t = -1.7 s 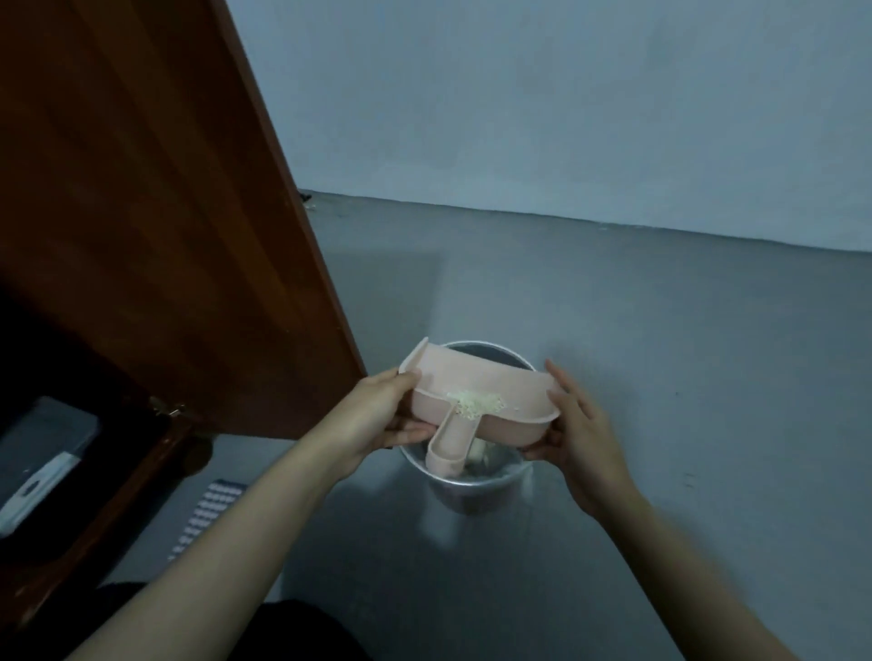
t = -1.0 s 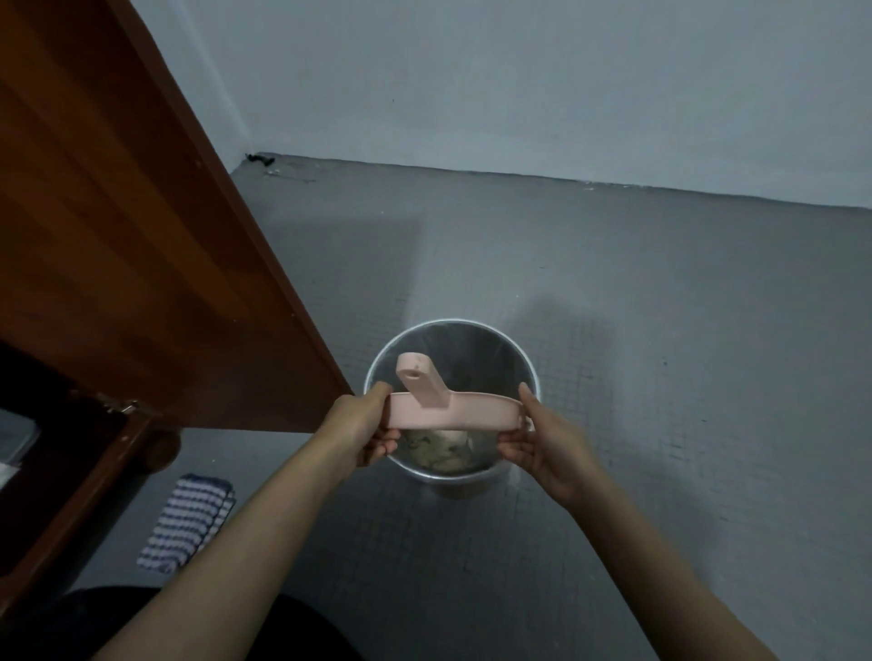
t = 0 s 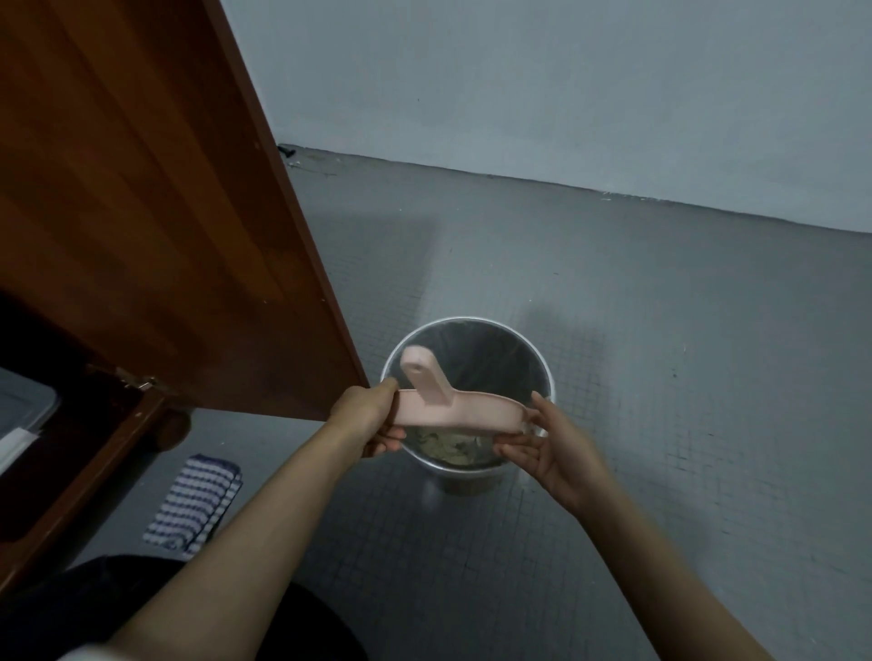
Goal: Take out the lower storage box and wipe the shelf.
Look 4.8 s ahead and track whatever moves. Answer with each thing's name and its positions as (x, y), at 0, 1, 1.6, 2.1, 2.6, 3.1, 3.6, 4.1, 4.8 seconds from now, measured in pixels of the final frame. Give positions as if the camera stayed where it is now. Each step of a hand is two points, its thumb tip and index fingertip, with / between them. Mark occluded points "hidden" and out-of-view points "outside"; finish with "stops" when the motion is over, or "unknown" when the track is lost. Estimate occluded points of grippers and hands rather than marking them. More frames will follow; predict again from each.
pink dustpan: (456, 408) (452, 425) (94, 457) outside (186, 532) (249, 545) (254, 543) (228, 522) (198, 510)
blue and white checked cloth: (193, 504) (193, 504) (193, 504) (193, 504) (193, 504) (193, 504) (193, 504) (193, 504) (135, 503)
left hand: (392, 381)/(400, 414) (393, 401)/(400, 436) outside/(31, 445) outside (158, 586)/(159, 591) (223, 587)/(228, 593) (226, 597)/(240, 598) (215, 570)/(223, 583) (161, 514)/(141, 509)
right hand: (524, 393)/(509, 413) (516, 401)/(505, 415) (216, 384)/(199, 395) outside (233, 476)/(206, 457) (284, 493)/(279, 501) (278, 489)/(279, 494) (244, 476)/(247, 473) (217, 471)/(209, 467)

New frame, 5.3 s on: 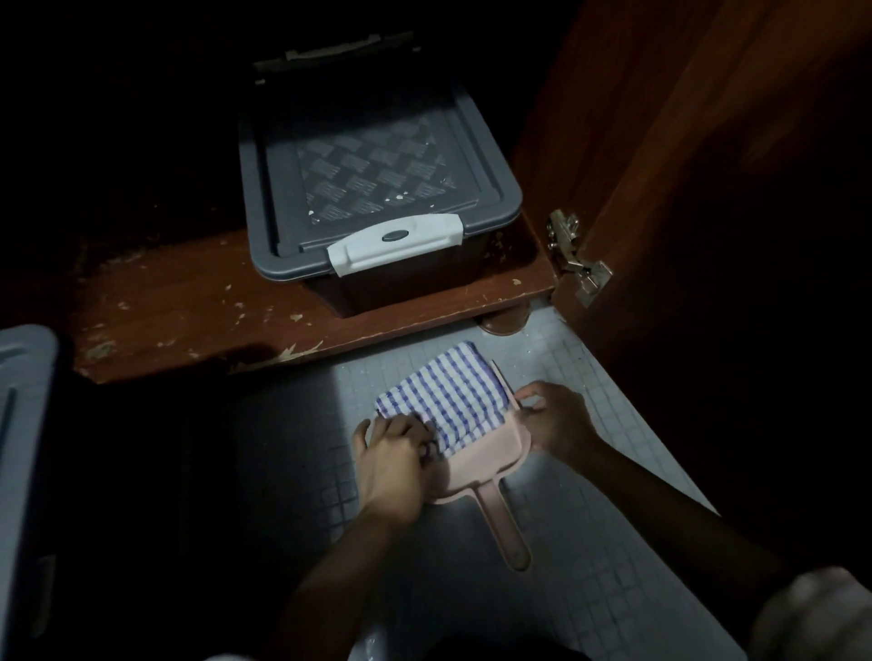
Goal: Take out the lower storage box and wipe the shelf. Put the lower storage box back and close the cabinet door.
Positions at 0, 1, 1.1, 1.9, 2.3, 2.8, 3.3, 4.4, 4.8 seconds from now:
pink dustpan: (470, 452) (460, 451) (459, 448) (435, 458) stops
blue and white checked cloth: (444, 399) (456, 435) (455, 433) (435, 444) stops
gray lidded storage box: (19, 436) (19, 436) (19, 436) (19, 436) (19, 436) outside outside hidden hidden
left hand: (437, 443)/(437, 425) (424, 452)/(389, 455) (420, 447)/(394, 449) (316, 413)/(320, 416) outside outside outside unknown
right hand: (515, 406)/(514, 399) (511, 424)/(526, 401) (510, 422)/(522, 407) (518, 374)/(498, 401) (54, 426)/outside outside/(84, 612) outside unknown

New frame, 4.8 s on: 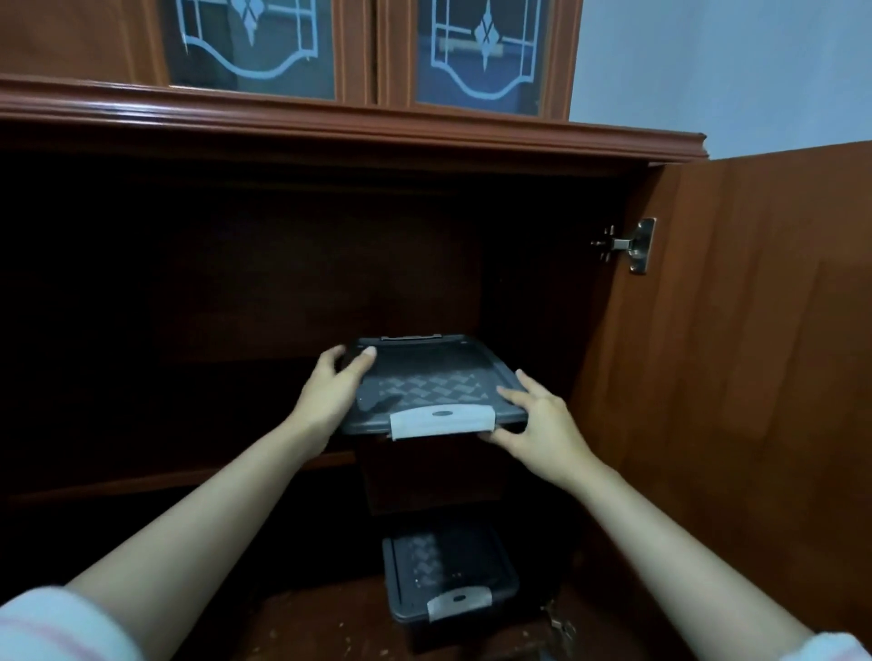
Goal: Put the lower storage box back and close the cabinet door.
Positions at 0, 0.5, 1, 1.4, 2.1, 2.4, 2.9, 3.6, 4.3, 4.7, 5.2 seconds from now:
gray lidded storage box: (429, 398) (447, 367) (460, 355) (461, 352) (443, 357) stops
gray lidded storage box: outside outside outside outside outside outside outside (119, 614) (129, 466) (178, 417) (178, 395)
left hand: (371, 345)/(345, 343) (422, 401)/(416, 375) (449, 378)/(438, 352) (451, 369)/(437, 342) outside outside outside (54, 589)/(51, 646) (33, 442)/(50, 466) (161, 459)/(132, 409) (161, 444)/(159, 411)
right hand: (475, 435)/(498, 384) (488, 394)/(513, 362) (501, 372)/(519, 345) (509, 382)/(521, 336) outside outside outside (300, 569)/(308, 615) (297, 428)/(307, 467) (298, 386)/(314, 396) (239, 432)/(253, 386)

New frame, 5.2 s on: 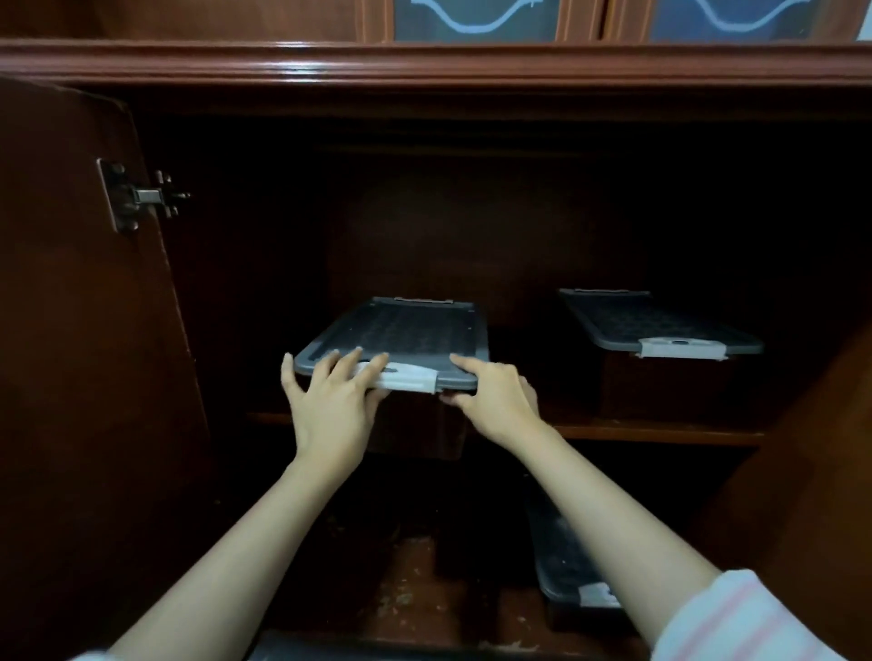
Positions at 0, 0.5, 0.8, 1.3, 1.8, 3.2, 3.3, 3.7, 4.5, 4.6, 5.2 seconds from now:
gray lidded storage box: (402, 350) (401, 330) (403, 328) (401, 331) (401, 331) (401, 331) (401, 331) hidden hidden hidden hidden
left wooden cabinet door: (89, 382) (89, 382) (89, 382) (89, 382) (89, 382) (86, 534) (108, 531) (288, 477) (322, 384) (326, 381) (338, 367)
left hand: (375, 391)/(375, 362) (372, 360)/(385, 319) (370, 359)/(385, 315) (354, 402)/(343, 356) (6, 614)/(36, 617) outside outside (361, 598)/(362, 641) (488, 393)/(478, 384) stops
right hand: (441, 392)/(449, 349) (437, 358)/(445, 325) (439, 356)/(447, 322) (441, 374)/(445, 324) outside unknown

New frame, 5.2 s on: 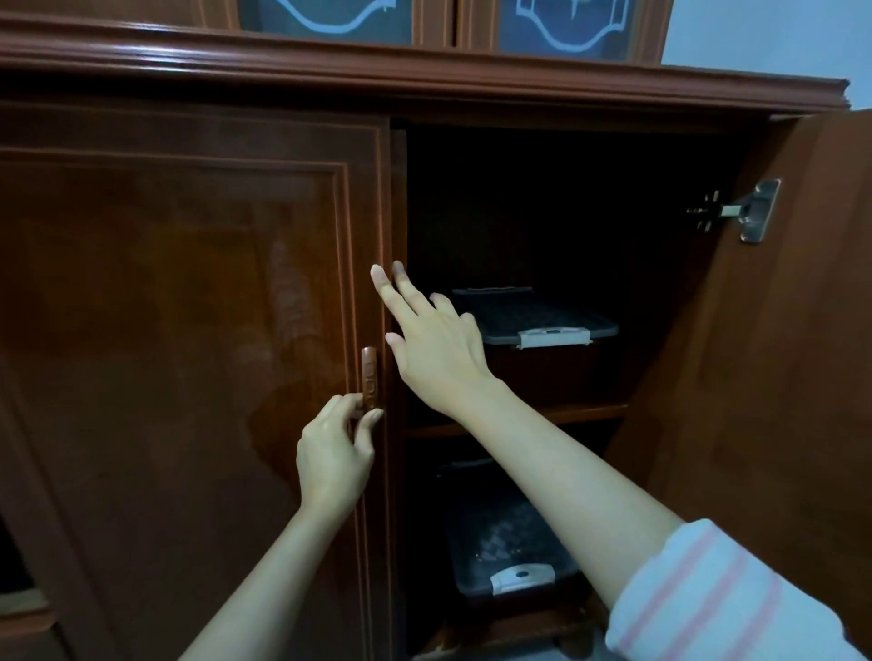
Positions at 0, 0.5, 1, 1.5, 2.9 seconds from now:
left wooden cabinet door: (198, 395) (194, 429) (228, 444) stops
right wooden cabinet door: (777, 382) (777, 382) (777, 382) outside (620, 439)
left hand: (374, 408)/(366, 399) (369, 402)/(354, 387) (794, 539)/(764, 472) outside (585, 659)/(578, 647)
right hand: (388, 329)/(379, 257) (453, 343)/(433, 244) outside outside (615, 514)/(668, 375)

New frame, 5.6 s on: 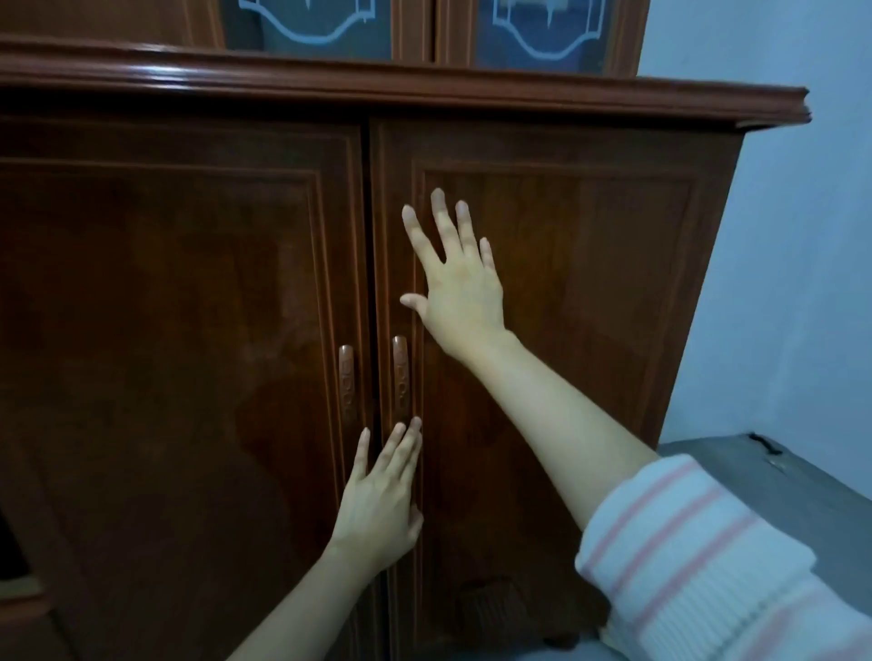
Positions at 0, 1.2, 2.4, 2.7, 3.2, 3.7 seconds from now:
pink dustpan: hidden outside (416, 650) (286, 627) (57, 580) outside
blue and white checked cloth: hidden outside (414, 634) (285, 604) (67, 556) outside
right wooden cabinet door: (538, 375) (534, 408) stops
left hand: (410, 588)/(416, 495) outside outside (211, 613)/(179, 654) outside outside
right hand: (402, 292)/(409, 200) outside (474, 628)/(489, 643) (361, 580)/(372, 609) (147, 542)/(171, 565) outside

